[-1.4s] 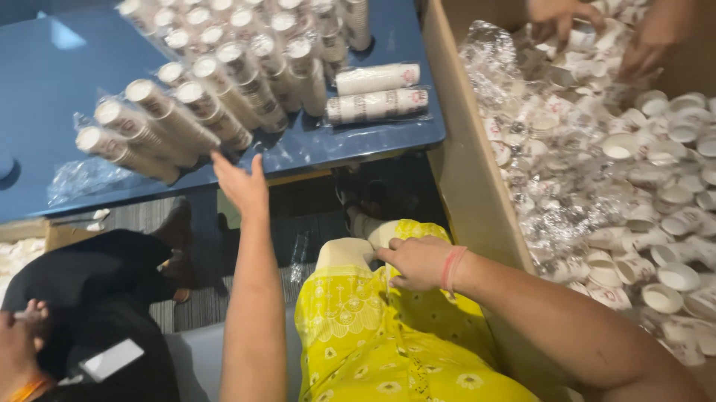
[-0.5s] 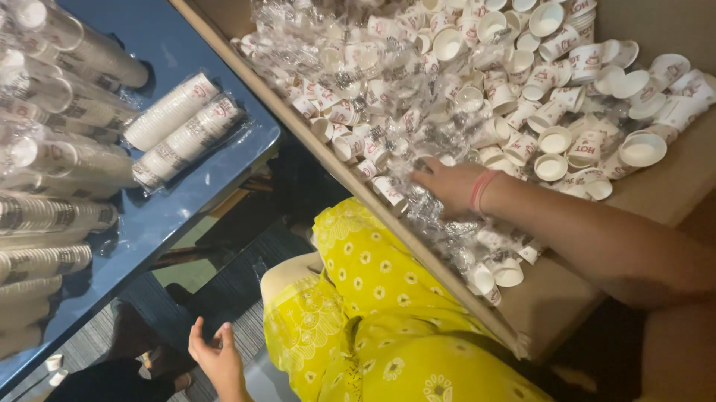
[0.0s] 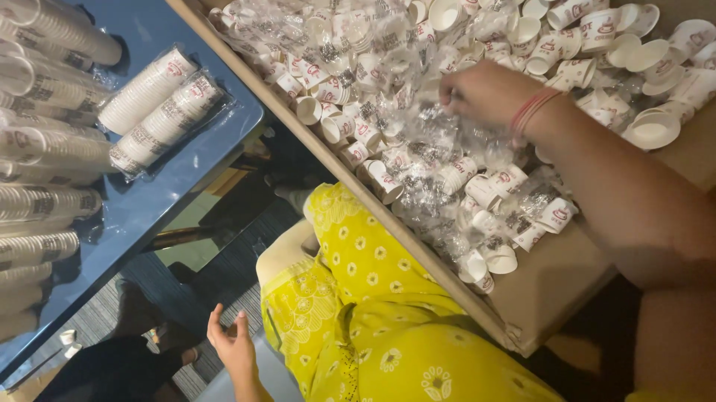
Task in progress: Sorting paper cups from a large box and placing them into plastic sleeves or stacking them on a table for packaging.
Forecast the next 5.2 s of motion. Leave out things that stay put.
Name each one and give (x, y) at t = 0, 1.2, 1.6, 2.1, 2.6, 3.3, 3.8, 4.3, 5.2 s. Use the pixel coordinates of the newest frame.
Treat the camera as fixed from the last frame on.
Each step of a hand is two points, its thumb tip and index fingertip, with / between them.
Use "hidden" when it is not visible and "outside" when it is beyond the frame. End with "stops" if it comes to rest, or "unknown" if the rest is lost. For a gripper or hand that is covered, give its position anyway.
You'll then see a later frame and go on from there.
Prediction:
stack of white paper cups: hidden (460, 77) (452, 87) (446, 92) (442, 86) (445, 99) (446, 101) (443, 102) (424, 87)
left hand: (241, 314)/(219, 306) (459, 97)/(446, 67) (422, 97)/(422, 78) (423, 108)/(419, 80) (427, 108)/(420, 82) (435, 118)/(432, 87) (436, 121)/(428, 89) (433, 121)/(428, 90) (403, 86)/(410, 79)
right hand: (449, 109)/(451, 110) (483, 91)/(446, 50) (449, 115)/(427, 57) (440, 116)/(422, 68) (450, 113)/(423, 65) (452, 121)/(419, 78) (453, 123)/(432, 75) (451, 126)/(421, 77) (467, 72)/outside

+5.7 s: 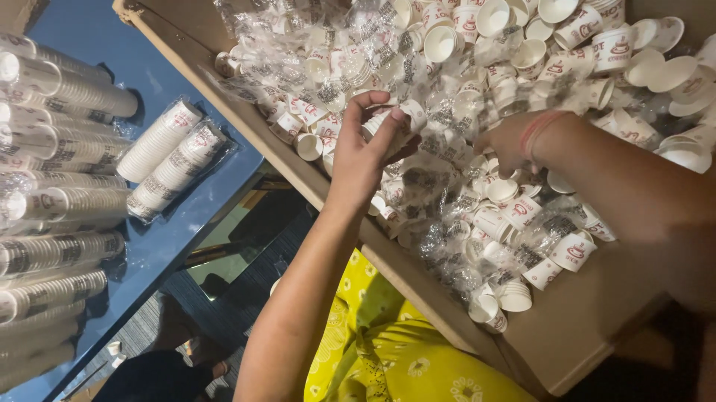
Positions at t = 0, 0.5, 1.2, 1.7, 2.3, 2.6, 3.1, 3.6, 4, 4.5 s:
stack of white paper cups: (394, 123) (402, 124) (410, 131) (428, 130) (426, 131) (425, 124) (420, 129) (409, 134) (399, 116) (403, 116)
left hand: (396, 115)/(387, 99) (405, 115)/(402, 101) (434, 146)/(413, 97) (437, 154)/(410, 91) (434, 153)/(410, 95) (427, 146)/(407, 100) (427, 150)/(405, 100) (422, 150)/(400, 88) (405, 122)/(402, 99) (417, 123)/(401, 98)
right hand: (510, 173)/(477, 155) (469, 157)/(479, 124) (449, 148)/(432, 114) (442, 152)/(426, 119) (438, 158)/(416, 120) (448, 148)/(426, 108) (448, 153)/(425, 112) (454, 156)/(407, 105) (549, 58)/outside (562, 35)/(582, 5)

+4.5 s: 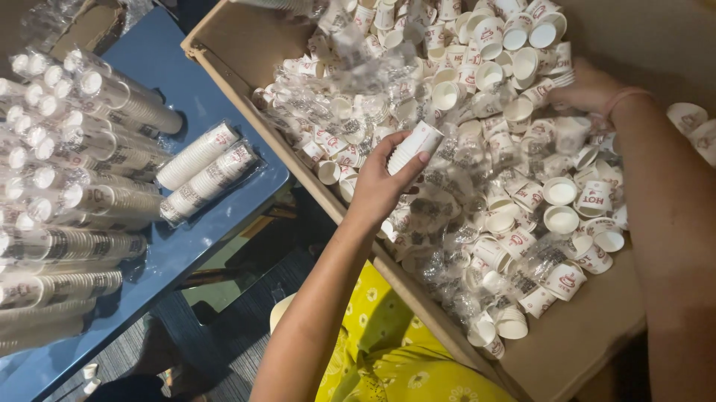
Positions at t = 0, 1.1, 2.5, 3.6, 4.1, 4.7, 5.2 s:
stack of white paper cups: (414, 150) (442, 162) (441, 171) (415, 152) (424, 155) (442, 170) (442, 171)
left hand: (426, 156)/(412, 135) (445, 179)/(439, 155) (442, 185)/(434, 159) (422, 159)/(413, 138) (436, 167)/(422, 142) (448, 181)/(440, 166) (446, 185)/(442, 164)
right hand: (551, 95)/(567, 72) (466, 177)/(437, 145) (462, 195)/(438, 152) (549, 165)/(545, 139) (489, 158)/(451, 121) (465, 189)/(418, 149) (463, 190)/(427, 149)

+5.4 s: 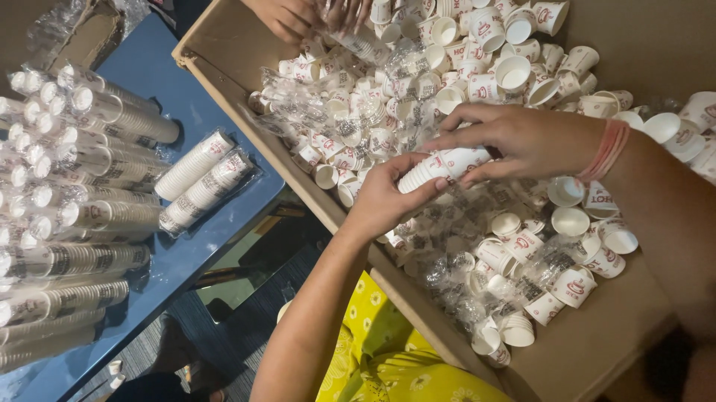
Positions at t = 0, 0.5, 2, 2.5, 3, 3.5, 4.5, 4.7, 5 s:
stack of white paper cups: (441, 169) (417, 157) (428, 168) (440, 164) (443, 166) (444, 169) (442, 176) (439, 173) (410, 151)
left hand: (442, 186)/(436, 169) (420, 164)/(419, 148) (432, 179)/(430, 147) (435, 189)/(434, 153) (437, 188)/(437, 151) (438, 192)/(438, 158) (439, 193)/(436, 146) (437, 190)/(438, 153) (411, 166)/(403, 133)
right hand: (467, 190)/(417, 150) (503, 125)/(482, 89) (467, 143)/(452, 60) (456, 187)/(437, 140) (460, 189)/(440, 148) (460, 198)/(435, 154) (461, 203)/(437, 165) (465, 219)/(419, 137) (534, 151)/(513, 111)

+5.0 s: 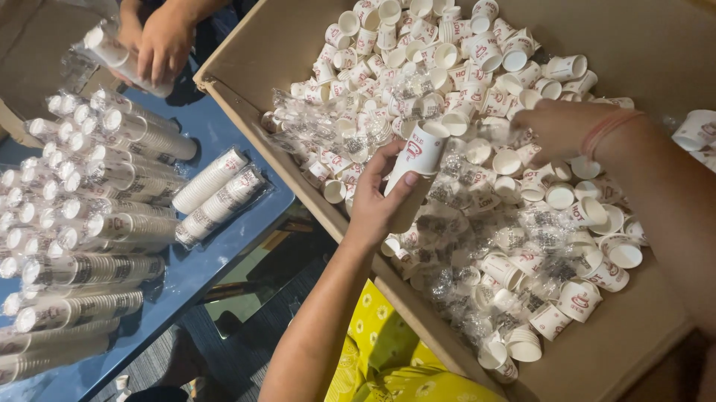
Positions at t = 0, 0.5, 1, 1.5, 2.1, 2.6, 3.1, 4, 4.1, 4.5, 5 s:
stack of white paper cups: (415, 163) (422, 164) (426, 166) (429, 162) (416, 157) (416, 155) (446, 186) (406, 177) (404, 177) (418, 167) (443, 173)
white printed paper cup: hidden (517, 116) (470, 122) hidden hidden hidden hidden hidden hidden hidden hidden
white printed paper cup: hidden hidden hidden hidden hidden (540, 129) (477, 101) (436, 123) (429, 123) hidden hidden
white printed paper cup: hidden hidden hidden hidden hidden hidden (495, 72) (487, 96) (490, 103) (510, 89) hidden
left hand: (416, 177)/(409, 146) (423, 178)/(418, 150) (429, 179)/(422, 151) (431, 184)/(425, 150) (420, 174)/(410, 143) (421, 172)/(412, 142) (446, 209)/(447, 172) (417, 187)/(409, 144) (416, 184)/(405, 142) (421, 193)/(412, 146) (443, 198)/(433, 160)
right hand: (535, 166)/(515, 127) (506, 136)/(508, 107) (467, 141)/(451, 106) (475, 175)/(440, 90) (550, 152)/(518, 129) (543, 126)/(527, 132) (496, 103)/(503, 108) (471, 151)/(487, 131) (475, 156)/(490, 135) (498, 91)/(536, 49) (462, 195)/(423, 146)

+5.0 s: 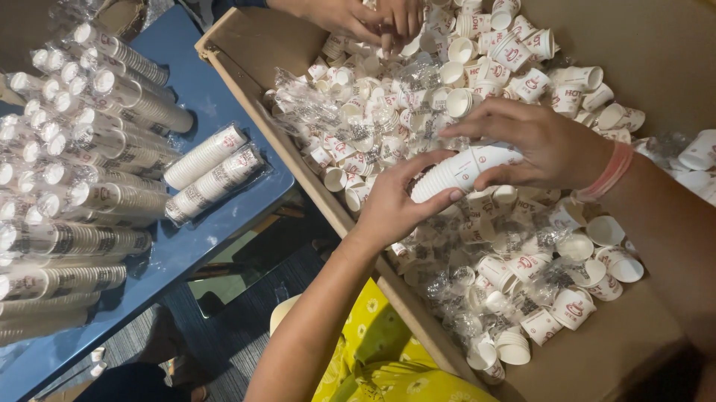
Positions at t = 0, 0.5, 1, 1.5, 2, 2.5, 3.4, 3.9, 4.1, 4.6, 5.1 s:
stack of white paper cups: (461, 171) (451, 160) (452, 161) (452, 160) (455, 160) (452, 159) (454, 170) (453, 170) (420, 171) (179, 235) (157, 229)
few nested paper cups: hidden hidden hidden hidden hidden (521, 119) (499, 147) hidden hidden hidden hidden
left hand: (457, 197)/(449, 157) (452, 188)/(441, 145) (451, 186)/(443, 145) (451, 187)/(442, 143) (453, 186)/(445, 145) (454, 184)/(444, 146) (456, 189)/(445, 158) (457, 196)/(456, 156) (426, 205)/(415, 159) (203, 235)/(162, 231) (197, 242)/(137, 259)
right hand: (480, 194)/(445, 140) (511, 164)/(505, 155) (514, 176)/(514, 168) (525, 182)/(522, 176) (520, 175)/(519, 163) (520, 140)/(518, 112) (500, 177)/(450, 131) (469, 213)/(451, 143) (455, 221)/(481, 147) (451, 238)/(432, 198) (421, 175)/(417, 140)

